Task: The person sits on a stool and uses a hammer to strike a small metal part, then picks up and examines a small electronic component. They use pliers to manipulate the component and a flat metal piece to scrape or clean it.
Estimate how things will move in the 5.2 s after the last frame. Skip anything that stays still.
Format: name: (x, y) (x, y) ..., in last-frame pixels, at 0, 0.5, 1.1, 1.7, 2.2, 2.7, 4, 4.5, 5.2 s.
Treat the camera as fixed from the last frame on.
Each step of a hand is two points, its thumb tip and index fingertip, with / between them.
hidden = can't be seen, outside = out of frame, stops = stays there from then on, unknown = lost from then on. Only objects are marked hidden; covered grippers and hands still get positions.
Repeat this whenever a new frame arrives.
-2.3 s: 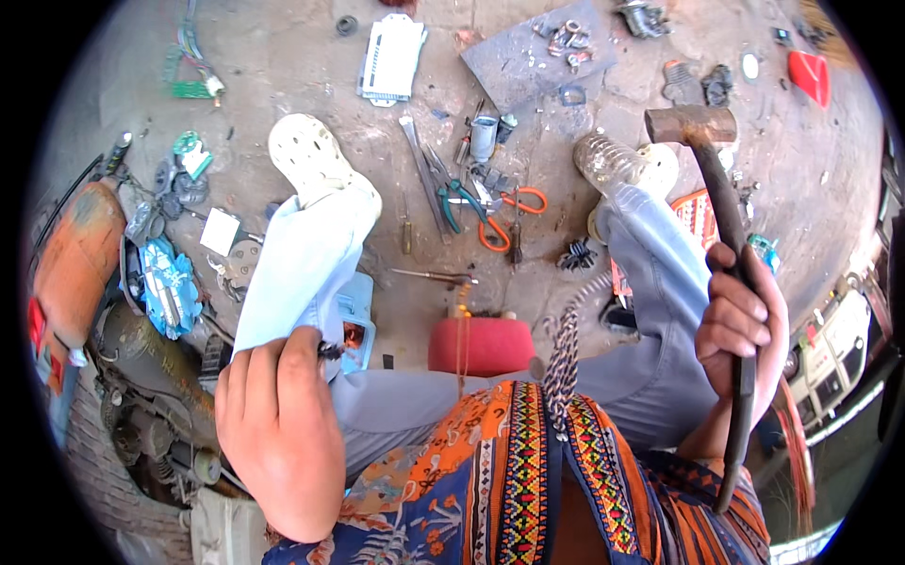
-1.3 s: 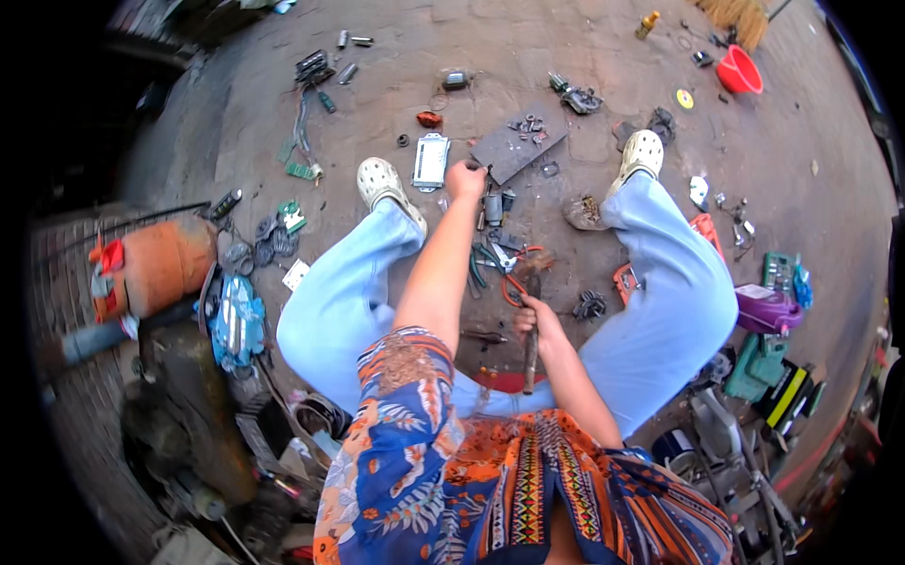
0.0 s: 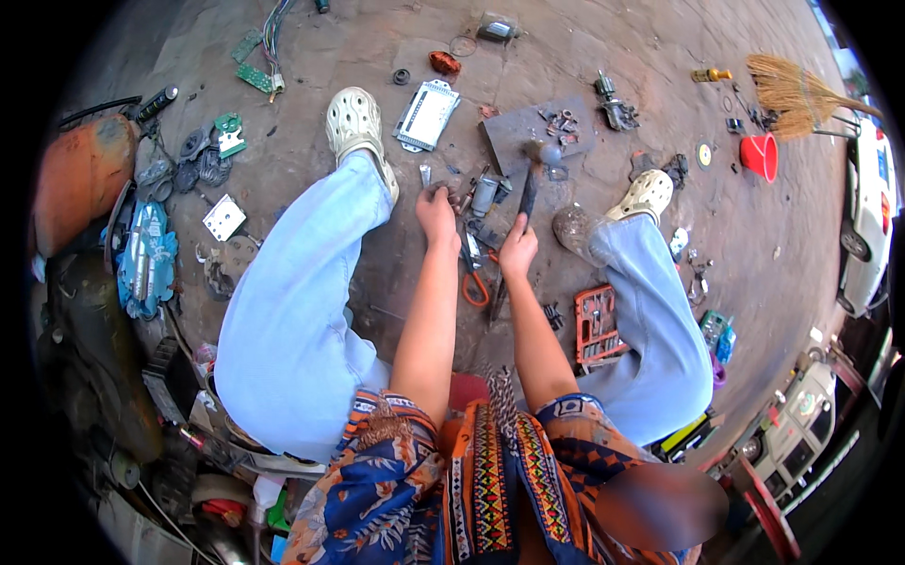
hammer with dark handle: (526, 205) (544, 223) (537, 210) (624, 288) (559, 67) (717, 207) hidden hidden hidden
left hand: (443, 190)/(447, 186) (458, 209)/(459, 204) (458, 222)/(463, 220) (252, 431)/(236, 378) (416, 166)/(361, 167) (495, 231)/(486, 229) unknown
right hand: (523, 213)/(516, 230) (538, 230)/(532, 254) (536, 214)/(525, 243) (608, 255)/(622, 279) (553, 72)/(575, 81) (701, 235)/(750, 232) unknown

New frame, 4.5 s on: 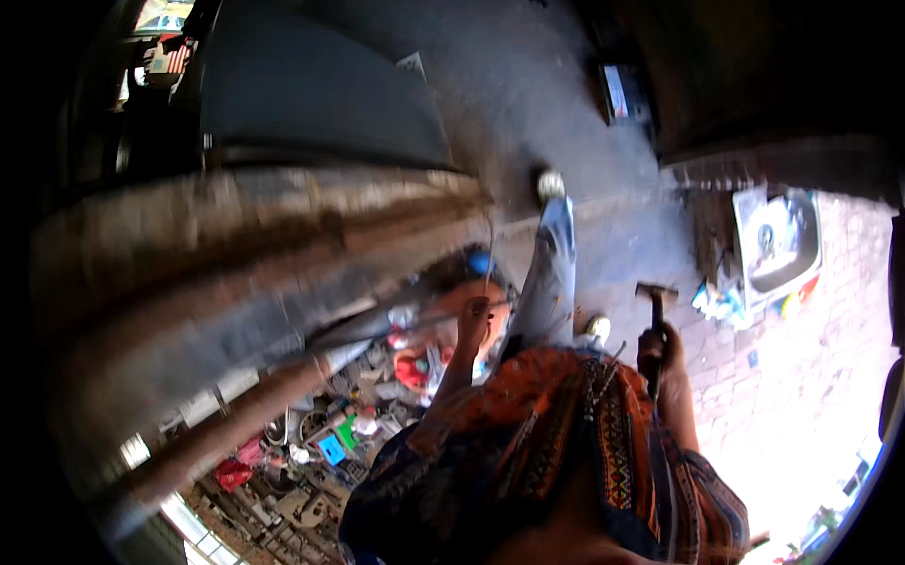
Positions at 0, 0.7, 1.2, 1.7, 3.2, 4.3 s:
hammer with dark handle: (656, 332) (601, 26) outside outside outside outside
left hand: (485, 304)/(487, 303) (439, 202)/(444, 208) (428, 72)/(431, 76) (400, 61)/(407, 66) outside outside
right hand: (658, 328)/(661, 348) (606, 22)/(621, 30) outside outside outside outside

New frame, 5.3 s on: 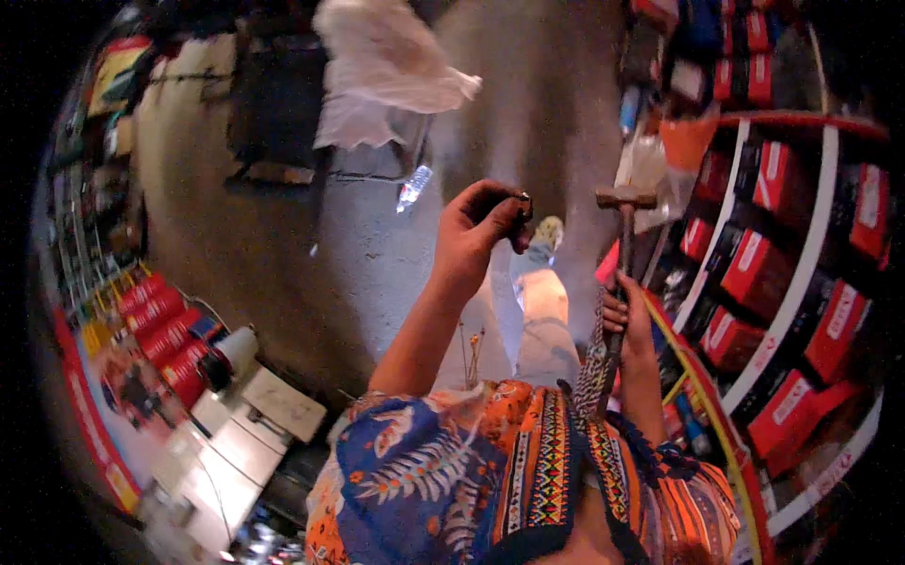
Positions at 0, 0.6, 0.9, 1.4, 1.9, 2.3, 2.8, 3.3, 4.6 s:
hammer with dark handle: (622, 275) (389, 554) outside outside outside outside outside outside outside
small black and metal electronic component: (525, 208) outside outside outside outside outside outside outside outside
left hand: (516, 205)/(519, 201) (371, 564)/outside outside outside outside outside outside outside outside
right hand: (621, 274)/(617, 288) (392, 556)/(404, 557) outside outside outside outside outside outside outside

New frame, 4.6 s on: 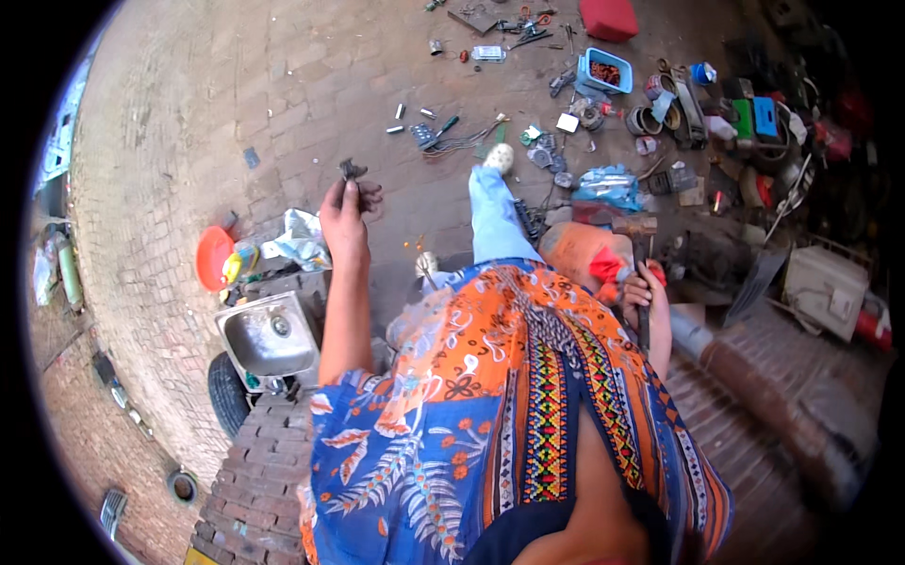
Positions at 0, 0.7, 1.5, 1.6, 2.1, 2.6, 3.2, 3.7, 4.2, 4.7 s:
hammer with dark handle: (643, 275) outside outside outside outside outside outside outside outside outside
small black and metal electronic component: (351, 171) outside outside outside outside (520, 4) outside outside outside (537, 4)
left hand: (351, 182)/(361, 175) outside outside outside outside (522, 3)/(521, 5) outside outside outside (538, 2)/(536, 4)
right hand: (642, 263)/(643, 277) outside outside outside outside outside outside outside outside outside

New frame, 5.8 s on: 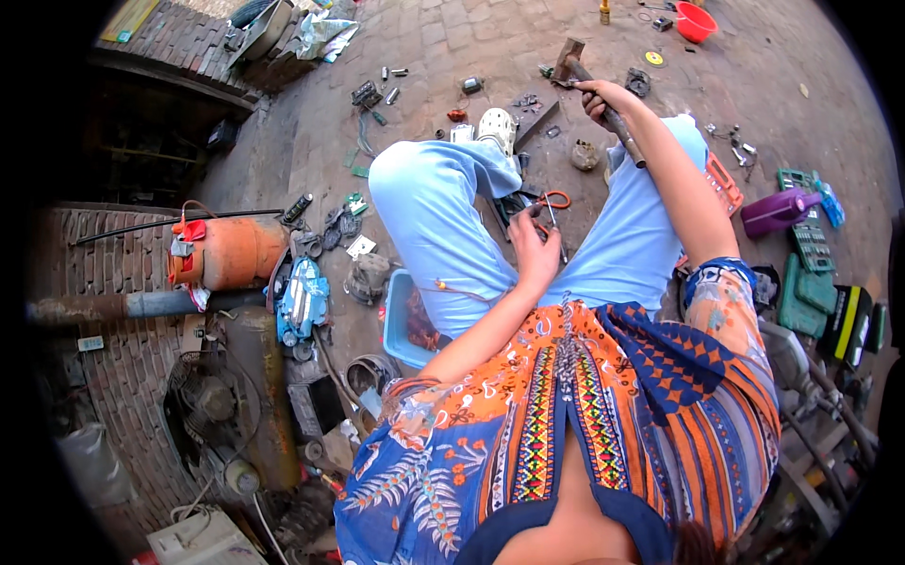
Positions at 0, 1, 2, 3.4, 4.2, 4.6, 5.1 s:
hammer with dark handle: (601, 102) (576, 118) (550, 144) (552, 111) (547, 152) (543, 147) (541, 144)
left hand: (551, 231)/(536, 209) (479, 166)/(480, 141) (490, 106)/(493, 111) (476, 113)/(483, 114) (478, 126)/(484, 127) (477, 118)/(483, 118) (476, 117)/(482, 117)
right hand: (575, 82)/(584, 90) (562, 120)/(576, 133) (540, 143)/(550, 157) (532, 112)/(532, 132) (533, 145)/(544, 165) (527, 141)/(538, 157) (524, 139)/(534, 158)

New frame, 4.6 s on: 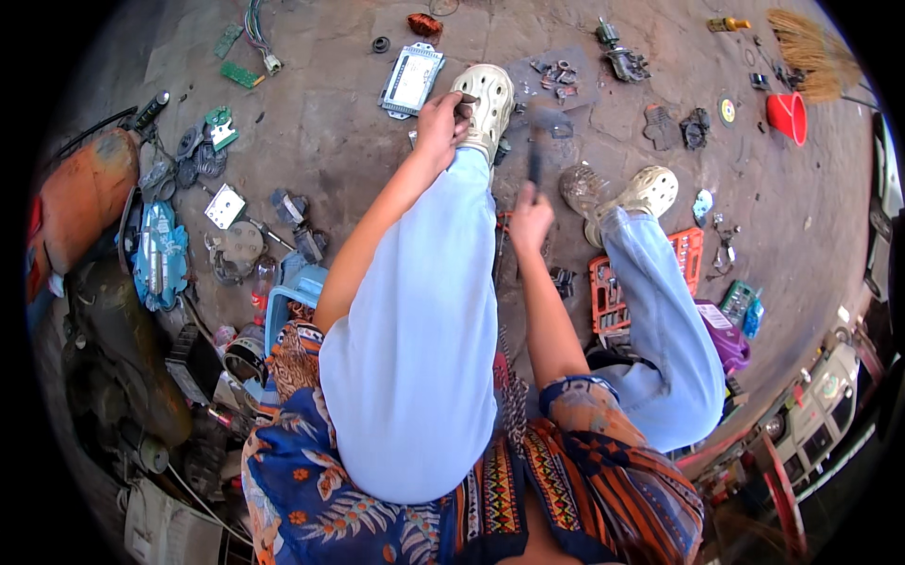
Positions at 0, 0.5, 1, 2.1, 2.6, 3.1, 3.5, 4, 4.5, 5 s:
hammer with dark handle: (534, 169) (535, 168) (546, 205) (513, 221) (547, 308) stops
small black and metal electronic component: hidden hidden hidden (510, 99) (644, 228) (622, 480) (603, 476) (602, 460) stops
left hand: (458, 101)/(469, 106) (458, 99)/(468, 104) (464, 107)/(473, 112) (513, 108)/(502, 91) (620, 239)/(615, 233) (594, 499)/(606, 521) (577, 508)/(579, 499) (578, 498)/(582, 477) (575, 491)/(579, 474) (573, 487)/(580, 499)
right hand: (526, 183)/(527, 201) (526, 182)/(522, 203) (543, 217)/(527, 238) (522, 252)/(527, 261) (659, 255)/(679, 228) (610, 502)/(645, 491) (599, 498)/(620, 489) (626, 482)/(614, 472) (631, 472)/(615, 468) (633, 474)/(610, 465)

